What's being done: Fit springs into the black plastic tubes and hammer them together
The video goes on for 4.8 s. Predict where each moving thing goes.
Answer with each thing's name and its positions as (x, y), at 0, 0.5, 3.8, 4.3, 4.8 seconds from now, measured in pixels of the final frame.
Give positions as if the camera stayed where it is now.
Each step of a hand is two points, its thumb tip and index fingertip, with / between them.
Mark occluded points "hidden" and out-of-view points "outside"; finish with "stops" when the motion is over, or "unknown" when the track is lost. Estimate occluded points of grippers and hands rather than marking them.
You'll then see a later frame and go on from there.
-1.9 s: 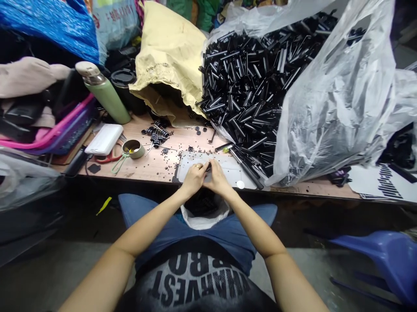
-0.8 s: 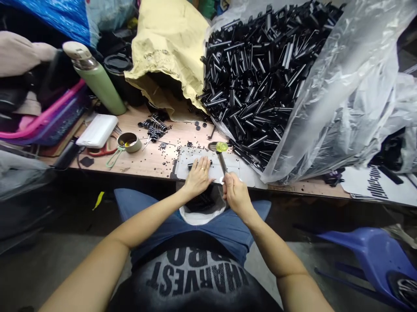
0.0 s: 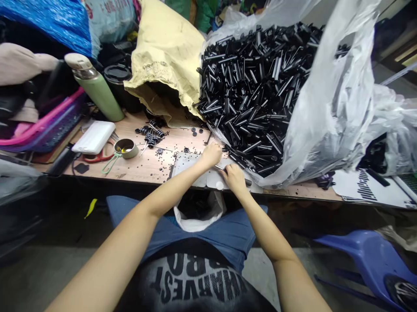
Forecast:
small hammer with yellow-green head: (220, 171) (204, 160) stops
left hand: (220, 153)/(219, 155) (213, 159)/(210, 162) (181, 151)/(182, 150) (210, 168)/(207, 163) (213, 158)/(215, 152)
right hand: (221, 170)/(225, 170) (219, 213)/(220, 215) unknown

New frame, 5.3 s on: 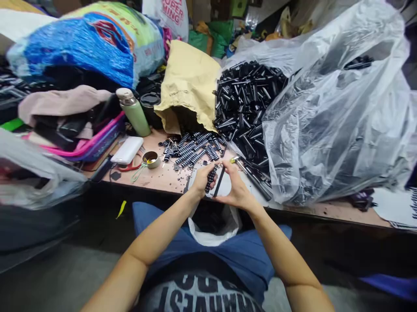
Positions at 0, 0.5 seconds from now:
left hand: (215, 164)/(220, 162) (220, 168)/(221, 173)

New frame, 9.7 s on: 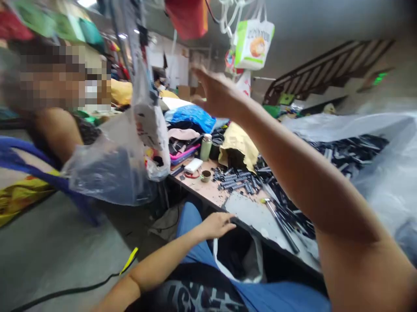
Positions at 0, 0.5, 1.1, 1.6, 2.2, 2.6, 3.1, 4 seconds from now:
black plastic tube: hidden hidden hidden hidden hidden (252, 199) (255, 214) (251, 210)
black ribbed spring: hidden hidden hidden (241, 187) (244, 195) (244, 193) (244, 202) (247, 209)
left hand: (235, 228)/(236, 217) (239, 179)/(236, 177) (251, 184)/(250, 183) (244, 189)/(243, 186) (249, 192)/(246, 190) (254, 199)/(248, 198) (250, 194)/(250, 197) (255, 200)/(255, 202)
right hand: (197, 105)/(194, 73) (263, 239)/(259, 235) (263, 209)/(262, 209) (251, 194)/(252, 195) (285, 197)/(286, 197) (245, 209)/(252, 194) (245, 224)/(255, 202) (242, 220)/(256, 196)

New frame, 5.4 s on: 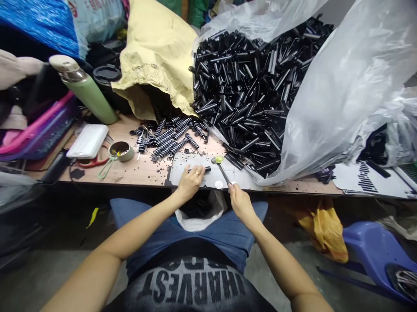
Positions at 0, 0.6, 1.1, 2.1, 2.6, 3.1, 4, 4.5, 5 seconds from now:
small hammer with yellow-green head: (225, 175) (226, 164) (233, 171) stops
black plastic tube: hidden hidden hidden (204, 155) (198, 164) (202, 164) (196, 170) (198, 170) (203, 170)
black ribbed spring: hidden hidden hidden hidden (189, 153) (184, 160) (191, 171) hidden hidden
left hand: (203, 177)/(207, 167) (209, 178)/(213, 171) (179, 149)/(179, 147) unknown
right hand: (229, 185)/(227, 192) (232, 173)/(234, 175) (195, 141)/(198, 138) (205, 156)/(206, 158) (194, 178)/(195, 146) (197, 180)/(204, 147) (190, 191)/(197, 151) (192, 183)/(199, 154) (234, 176)/(236, 178)

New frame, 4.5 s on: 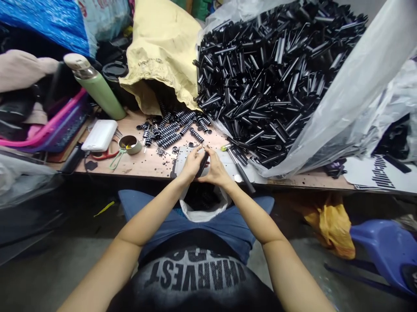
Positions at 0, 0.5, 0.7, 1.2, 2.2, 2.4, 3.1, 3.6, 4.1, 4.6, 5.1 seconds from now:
small hammer with yellow-green head: (238, 167) (236, 163) (226, 174) hidden hidden (233, 159) (233, 159) (233, 159) (233, 159) (233, 159) (234, 163)
black plastic tube: hidden hidden hidden hidden hidden hidden (203, 156) (213, 156) (205, 162) (205, 165) (210, 166)
black ribbed spring: hidden hidden hidden hidden (185, 153) (196, 157) (194, 149) (198, 157) (200, 164) (201, 168) hidden
left hand: (207, 153)/(206, 149) (206, 168)/(209, 161) (204, 169)/(210, 163) (216, 179)/(216, 164) (181, 157)/(181, 153) (202, 159)/(201, 155) (205, 150)/(200, 152) (200, 148)/(205, 147) (205, 148)/(209, 148) (210, 152)/(212, 155) (207, 168)/(213, 163)
right hand: (197, 176)/(203, 148) (239, 170)/(240, 172) (235, 182)/(234, 189) unknown

